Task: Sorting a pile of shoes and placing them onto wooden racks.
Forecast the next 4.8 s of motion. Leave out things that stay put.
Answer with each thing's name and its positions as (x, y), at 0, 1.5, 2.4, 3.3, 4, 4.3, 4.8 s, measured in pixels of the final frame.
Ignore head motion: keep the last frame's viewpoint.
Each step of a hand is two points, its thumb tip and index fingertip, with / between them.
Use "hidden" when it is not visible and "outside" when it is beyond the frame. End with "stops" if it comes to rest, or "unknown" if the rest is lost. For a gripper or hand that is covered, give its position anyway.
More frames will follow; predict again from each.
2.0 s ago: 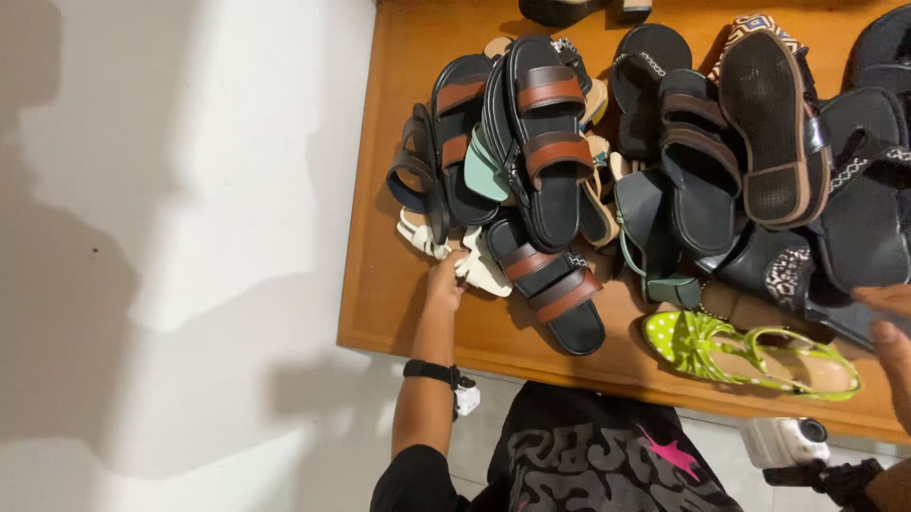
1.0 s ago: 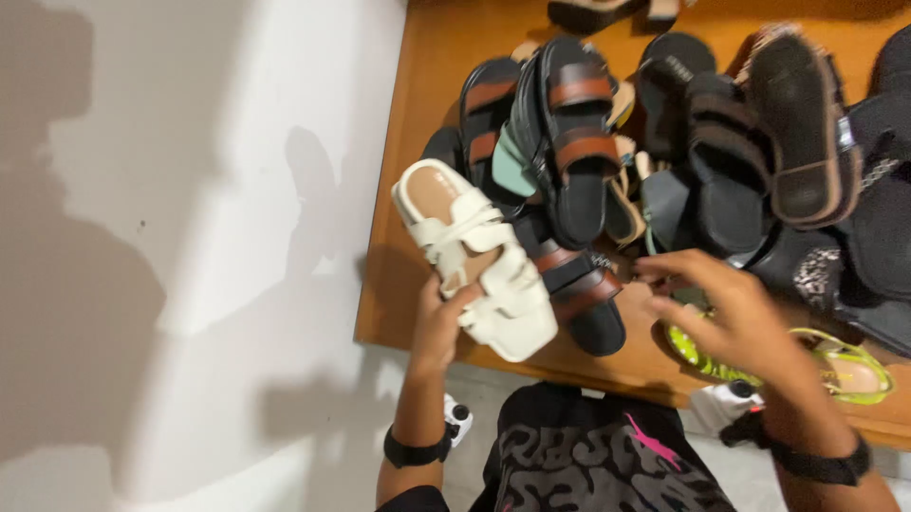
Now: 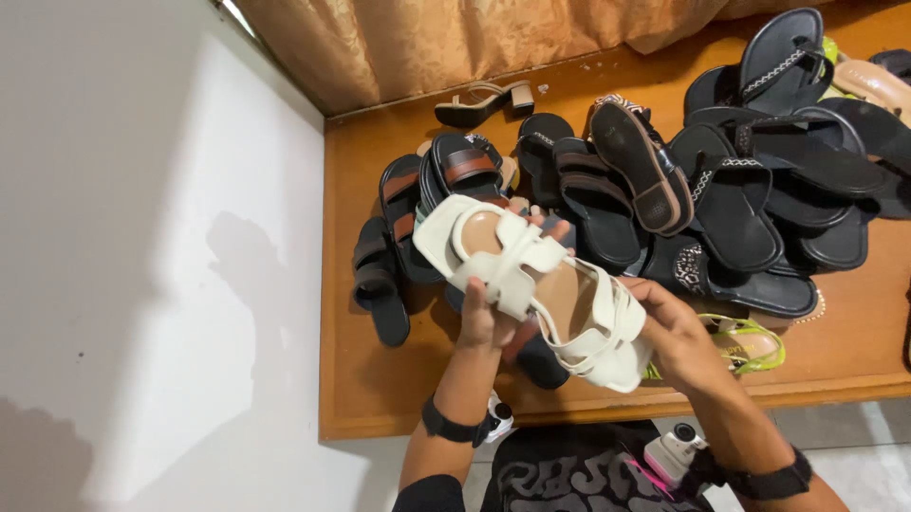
pair of cream strappy sandals: (538, 292) (666, 270) (611, 290) (547, 245) (558, 258) (587, 274) (706, 389)
left hand: (475, 284)/(521, 207) (459, 252)/(488, 246) (463, 248)/(492, 220) (475, 234)/(500, 178) (486, 201)/(490, 166) (525, 186)/(549, 167) (697, 285)/(725, 271)
right hand: (628, 310)/(616, 297) (717, 293)/(677, 310) (738, 291)/(720, 284) (623, 233)/(609, 228) (628, 271)/(614, 266) (647, 311)/(631, 304) (752, 450)/(735, 427)

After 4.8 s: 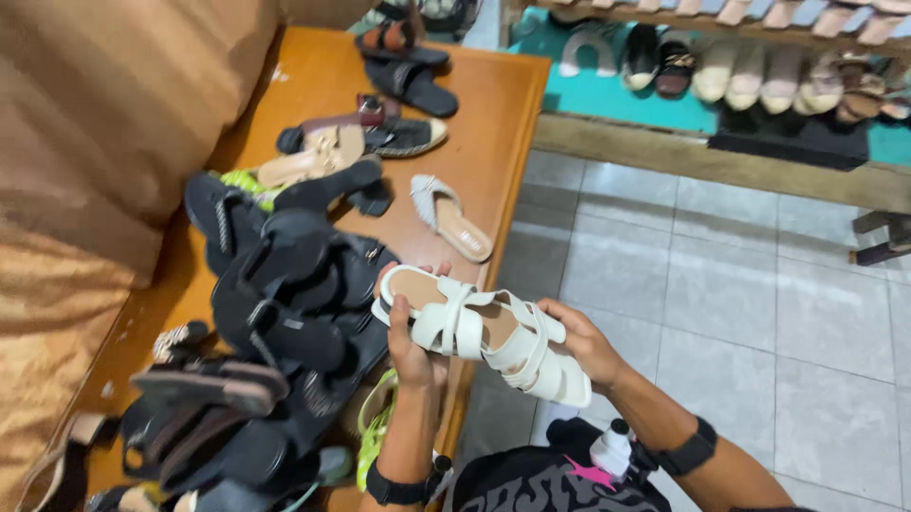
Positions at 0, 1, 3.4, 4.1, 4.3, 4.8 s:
pair of cream strappy sandals: (484, 333) (843, 197) outside outside outside outside
left hand: (397, 300)/(402, 267) (780, 106)/(818, 97) outside outside outside outside
right hand: (540, 324)/(523, 322) outside/(863, 241) unknown

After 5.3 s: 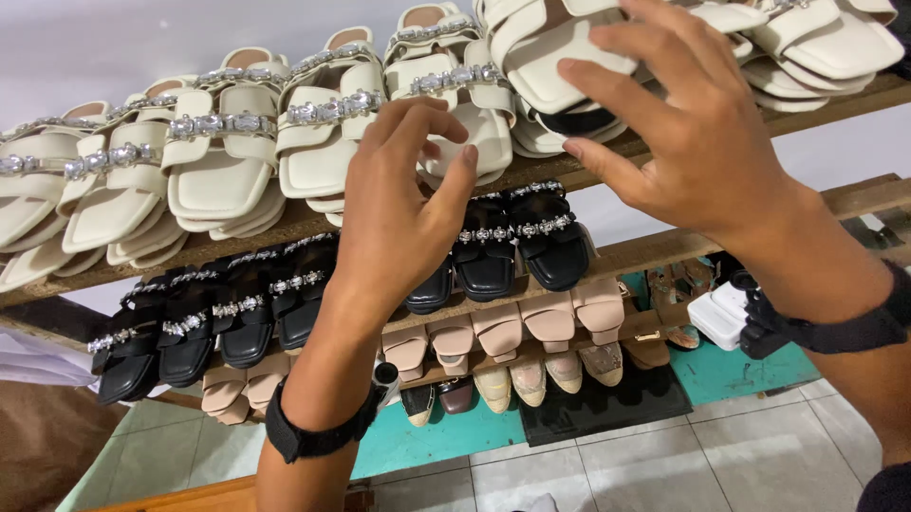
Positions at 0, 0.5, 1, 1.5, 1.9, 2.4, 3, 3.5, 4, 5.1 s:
pair of cream strappy sandals: (558, 57) (598, 43) (598, 43) hidden hidden hidden hidden hidden hidden hidden
left hand: (468, 152)/(458, 139) (472, 231)/(467, 212) outside outside outside outside outside outside outside outside
right hand: (575, 149)/(566, 81) (723, 212)/(740, 165) (686, 393)/(677, 381) outside outside outside outside outside outside outside

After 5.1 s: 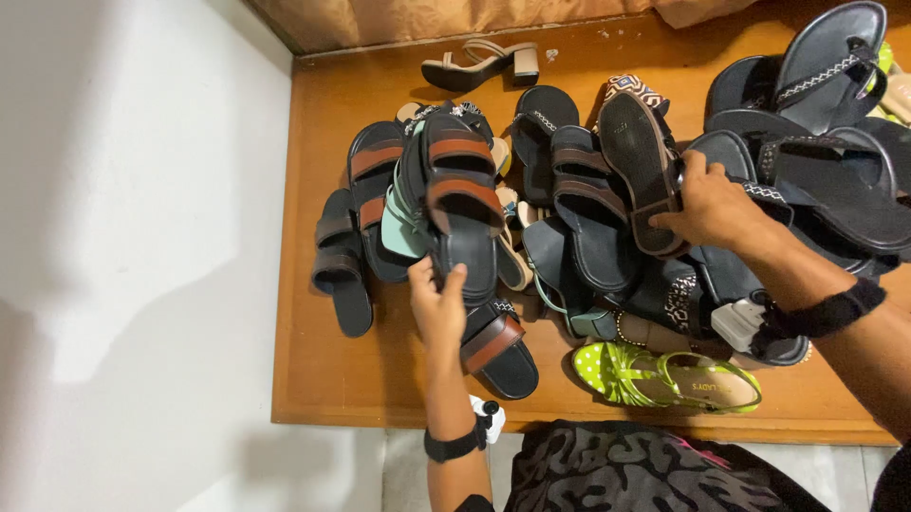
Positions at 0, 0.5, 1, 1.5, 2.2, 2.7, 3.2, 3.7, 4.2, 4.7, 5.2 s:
pair of black slides with brown straps: (458, 203) (371, 252) (318, 241) (330, 238) outside outside outside outside hidden hidden hidden
pair of maroon sandals with black straps: (643, 174) (699, 172) (746, 195) (801, 222) (739, 251) (598, 305) (647, 324) (737, 337) (833, 389) outside outside
left hand: (459, 267)/(442, 257) (365, 326)/(363, 307) (316, 306)/(320, 288) (335, 293)/(342, 285) (572, 304)/(571, 269) (562, 301)/(598, 277) (686, 379)/(694, 261) (819, 390)/(861, 299) (879, 305)/(910, 335) outside outside
right hand: (657, 225)/(696, 157) (754, 168)/(752, 162) unknown

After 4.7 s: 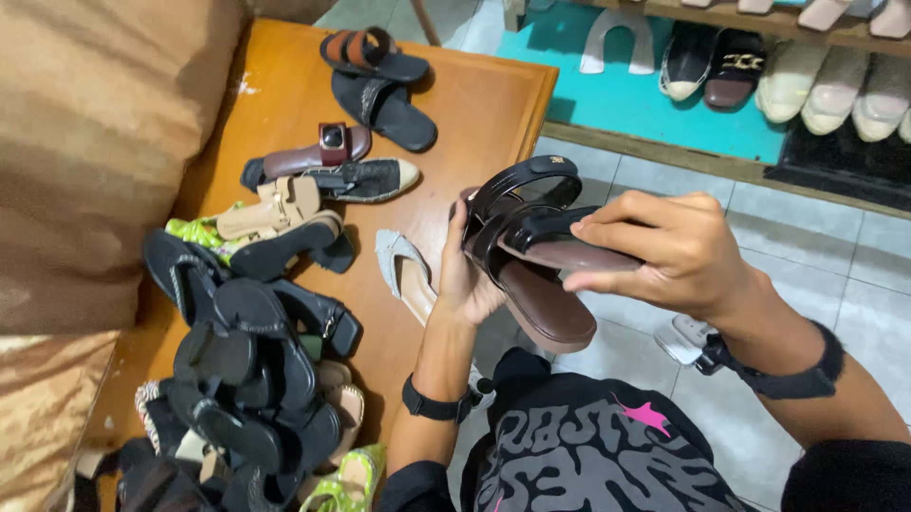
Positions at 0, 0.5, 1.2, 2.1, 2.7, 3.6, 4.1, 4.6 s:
pair of maroon sandals with black straps: (535, 253) (599, 118) (792, 18) (629, 15) (609, 7) (613, 2) stops
left hand: (455, 202)/(515, 197) (498, 129)/(550, 117) (679, 29)/(722, 30) (599, 50)/(612, 56) (597, 46)/(591, 43) (599, 39)/(593, 33) stops
right hand: (572, 281)/(585, 224) (625, 212)/(616, 159) (827, 136)/(836, 85) (635, 82)/(634, 79) (610, 58)/(617, 52) (613, 50)/(619, 46) (613, 50)/(619, 47) (615, 59)/(622, 54)

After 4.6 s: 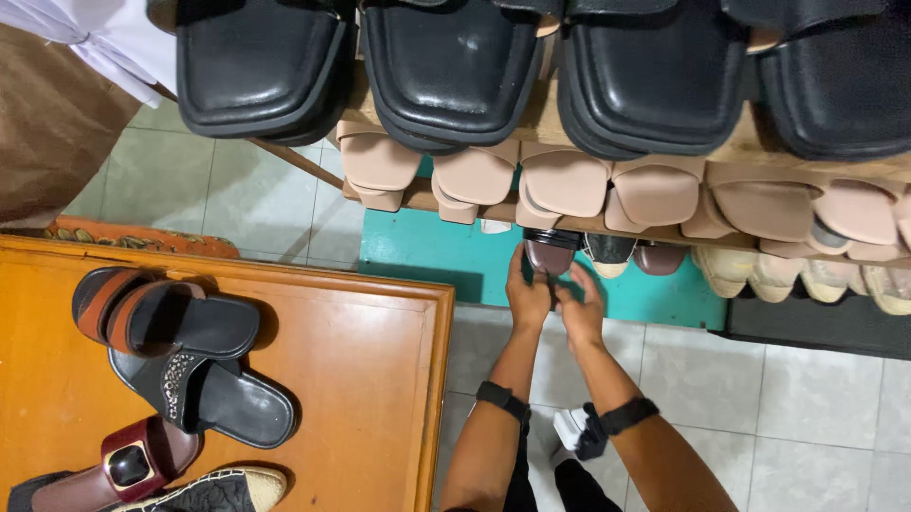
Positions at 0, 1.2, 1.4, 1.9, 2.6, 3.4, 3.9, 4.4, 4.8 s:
pair of maroon sandals with black straps: (549, 250) outside outside hidden hidden hidden hidden hidden hidden
left hand: (541, 268)/(521, 245) outside outside outside outside outside outside outside outside
right hand: (559, 286)/(570, 266) outside outside outside outside outside outside outside outside

